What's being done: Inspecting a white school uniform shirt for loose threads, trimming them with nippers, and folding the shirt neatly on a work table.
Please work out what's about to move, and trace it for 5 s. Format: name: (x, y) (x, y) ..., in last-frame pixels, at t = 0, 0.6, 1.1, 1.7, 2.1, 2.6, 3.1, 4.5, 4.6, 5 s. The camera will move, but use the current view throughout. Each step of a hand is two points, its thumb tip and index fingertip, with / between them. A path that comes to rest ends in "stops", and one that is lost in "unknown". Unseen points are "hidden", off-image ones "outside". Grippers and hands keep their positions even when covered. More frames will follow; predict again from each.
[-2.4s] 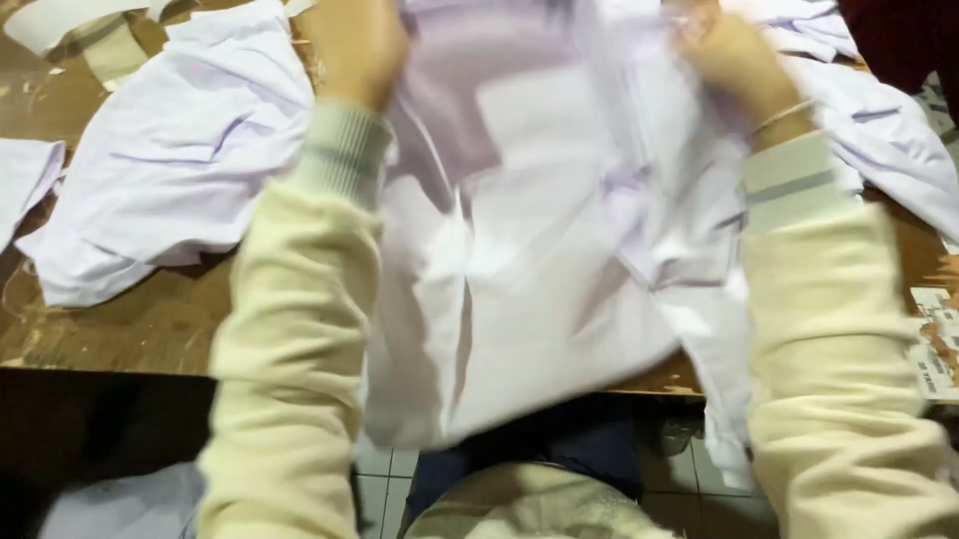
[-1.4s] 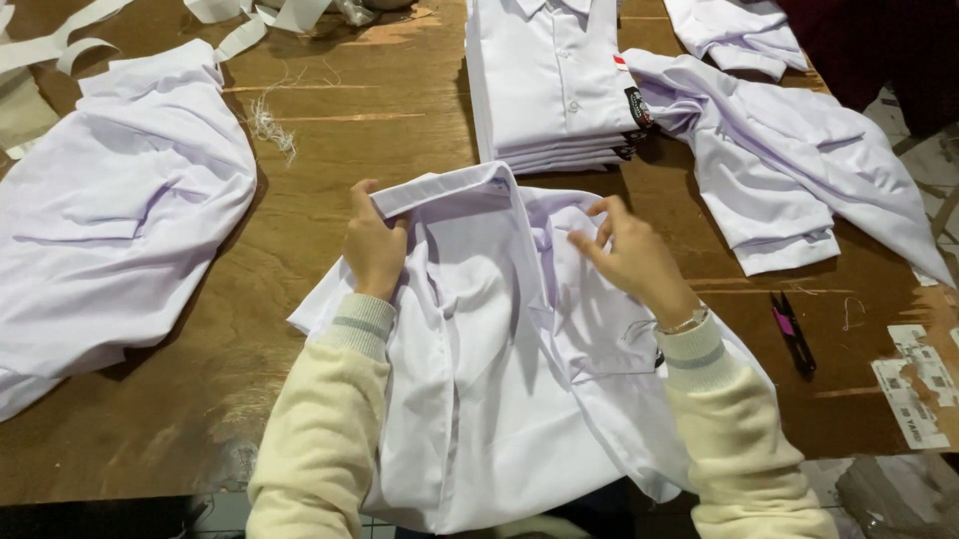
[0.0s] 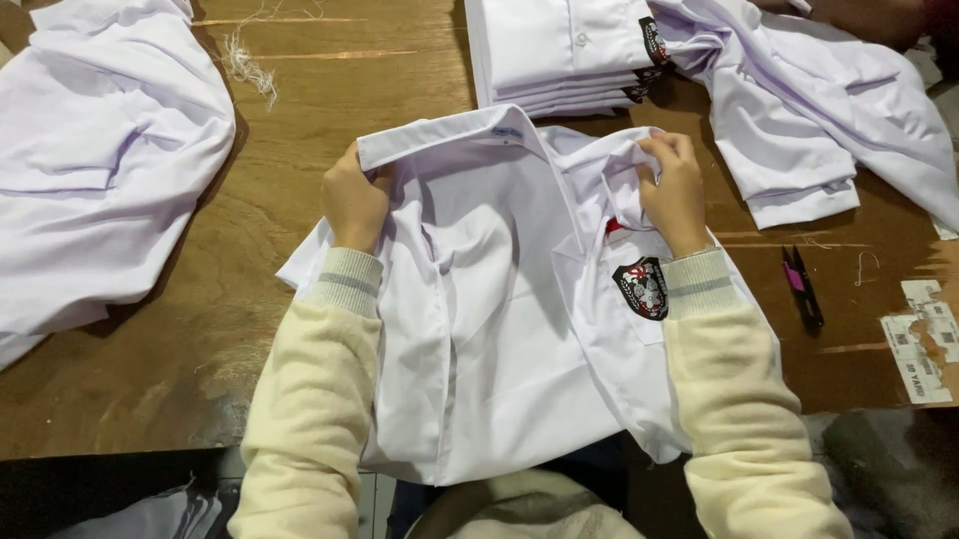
right hand: (639, 169)/(636, 150) (633, 159)/(629, 139) (584, 206)/(594, 217) (600, 166)/(599, 178) (612, 160)/(606, 165) (621, 152)/(610, 153) (626, 152)/(617, 154) (614, 146)/(608, 158) stops

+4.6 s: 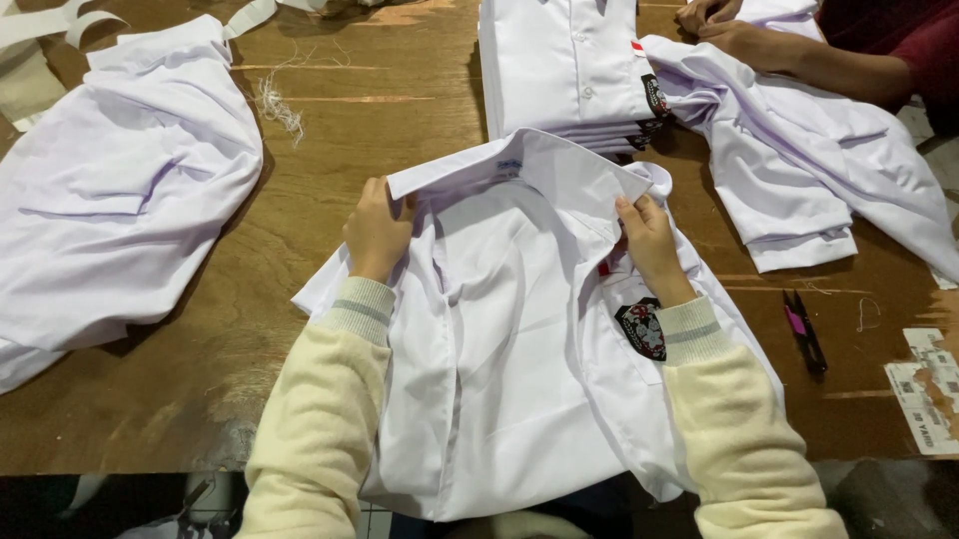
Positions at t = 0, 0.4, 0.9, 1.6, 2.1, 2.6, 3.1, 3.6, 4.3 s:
white short-sleeved uniform shirt with badge: (517, 329) (516, 329) (520, 329) (540, 336) (545, 337) (544, 338) (540, 335) (546, 337) (556, 348)
left hand: (410, 198)/(395, 196) (410, 198)/(395, 197) (434, 192)/(419, 184) (524, 274)/(527, 245) (513, 290)/(514, 250) (383, 394)/(382, 377) (358, 412)/(343, 418) outside/(595, 483) (501, 420)/(519, 391)
right hand: (619, 190)/(613, 199) (619, 194)/(610, 195) (608, 204)/(642, 178) (547, 247)/(544, 229) (529, 244)/(540, 229) (556, 231)/(559, 215) (563, 212)/(553, 221) (586, 147)/(585, 139) (583, 240)/(604, 254)

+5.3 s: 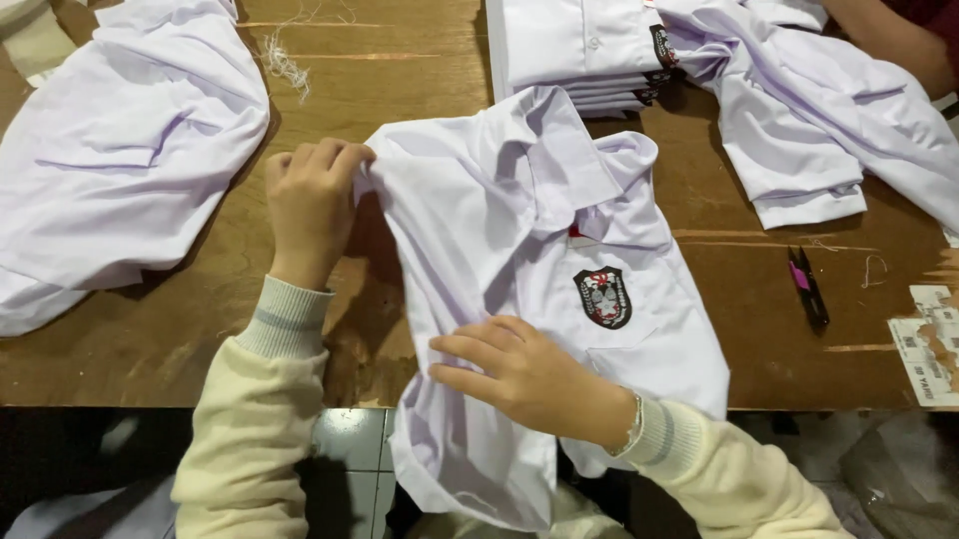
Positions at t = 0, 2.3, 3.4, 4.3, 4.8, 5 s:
white short-sleeved uniform shirt with badge: (532, 292) (505, 297) (513, 284) (522, 284) stops
left hand: (356, 161)/(368, 159) (351, 488)/(347, 464) (512, 240)/(513, 231) (567, 241)/(547, 204) (493, 221)/(482, 177) (507, 195)/(500, 191)
right hand: (476, 359)/(435, 368) (714, 373)/(717, 364) (579, 279)/(581, 277) (637, 240)/(668, 196) (741, 237)/(758, 233) (756, 226)/(770, 227)

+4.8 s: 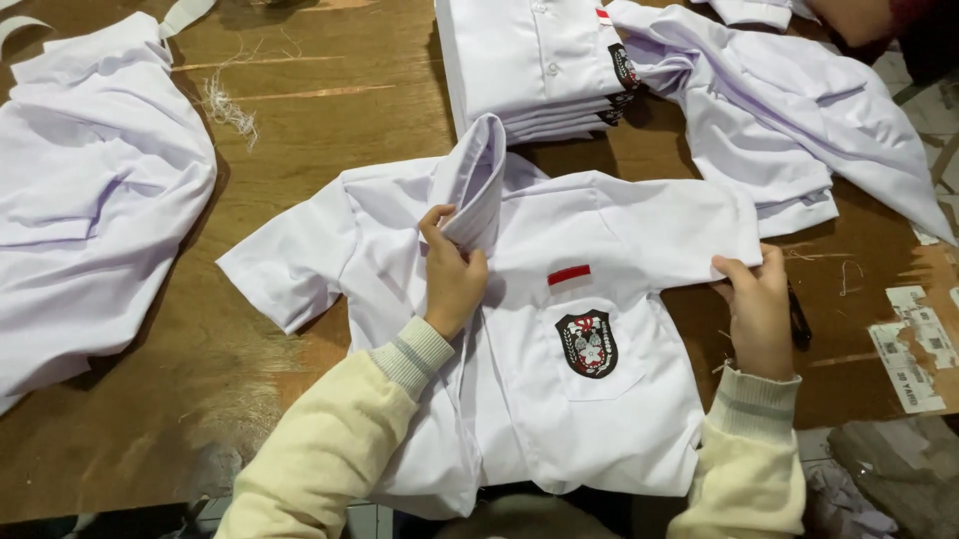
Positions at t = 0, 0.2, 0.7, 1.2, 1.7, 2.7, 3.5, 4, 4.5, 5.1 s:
left hand: (467, 258)/(452, 214) (479, 234)/(471, 229) (487, 262)/(487, 229) (399, 201)/(413, 177) (380, 142)/(371, 142) (499, 191)/(477, 134) (504, 196)/(469, 149) (499, 184)/(466, 161) (486, 170)/(459, 164) (475, 163)/(452, 159)
right hand: (720, 256)/(736, 249) (733, 245)/(748, 244) (758, 256)/(798, 238) (582, 249)/(583, 212) (567, 172)/(559, 160) (540, 177)/(546, 139) (504, 161)/(529, 172) (498, 129)/(517, 129) (491, 169)/(502, 109) (541, 183)/(563, 136)

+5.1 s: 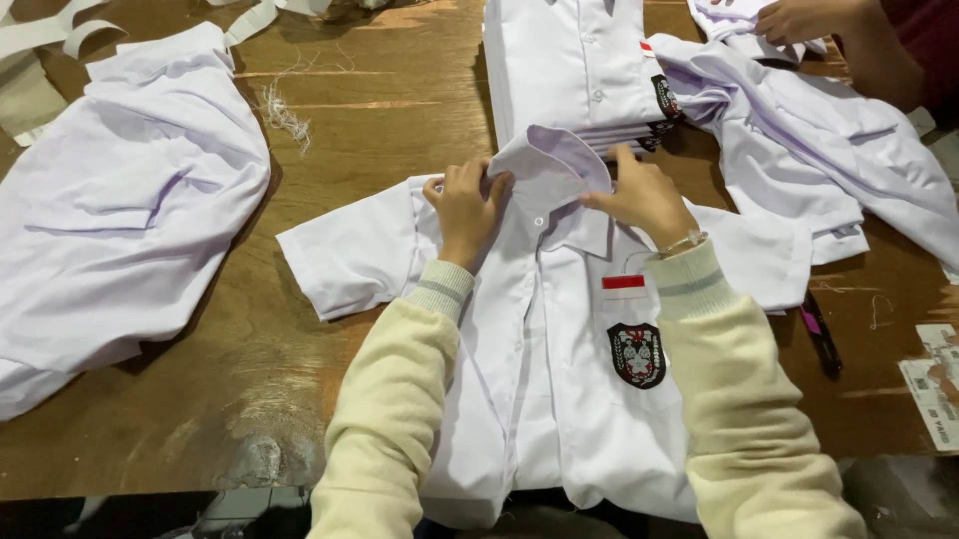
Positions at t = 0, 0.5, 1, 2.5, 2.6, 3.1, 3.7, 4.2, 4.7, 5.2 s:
white short-sleeved uniform shirt with badge: (542, 329) (543, 327) (537, 323) (542, 314) (544, 316) (544, 317) (568, 372) (547, 368) (561, 382) (556, 349)
left hand: (516, 175)/(493, 171) (510, 179)/(488, 157) (531, 199)/(519, 188) (517, 192)/(499, 182) (519, 192)/(499, 181) (519, 198)/(505, 179) (487, 349)/(495, 326) (373, 519)/(344, 525) outside/(413, 527) (441, 528)/(417, 495)
right hand: (579, 198)/(601, 154) (568, 180)/(585, 150) (568, 202)/(580, 161) (681, 206)/(689, 196) (682, 204)/(690, 196) (681, 203)/(691, 190) (594, 310)/(615, 263) (518, 458)/(540, 463) (569, 411)/(556, 405) (562, 447)/(564, 405)

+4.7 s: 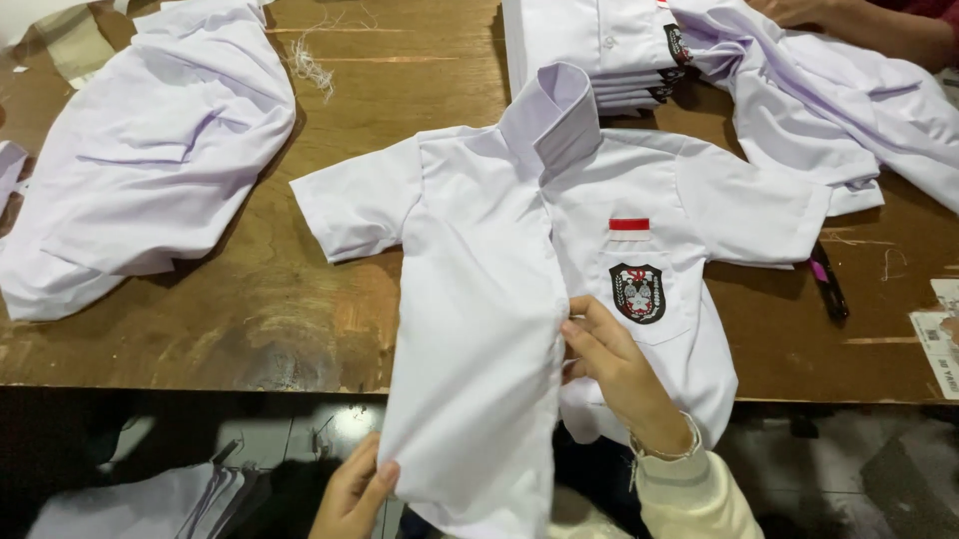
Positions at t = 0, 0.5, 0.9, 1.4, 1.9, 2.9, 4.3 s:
white short-sleeved uniform shirt with badge: (551, 273) (554, 269) (562, 265) (569, 262) (569, 246) (564, 261) (580, 258)
left hand: (395, 458)/(413, 441) (441, 457)/(420, 429) (433, 393)/(427, 374) (529, 135)/(508, 117) (519, 83)/(493, 93) (551, 220)/(558, 206) (659, 151)/(671, 135)
right hand: (563, 327)/(552, 324) (557, 371)/(561, 332) (549, 382)/(561, 363) (554, 374)/(571, 374) (546, 386)/(564, 348) (572, 417)/(602, 414) (719, 428)/(723, 418)

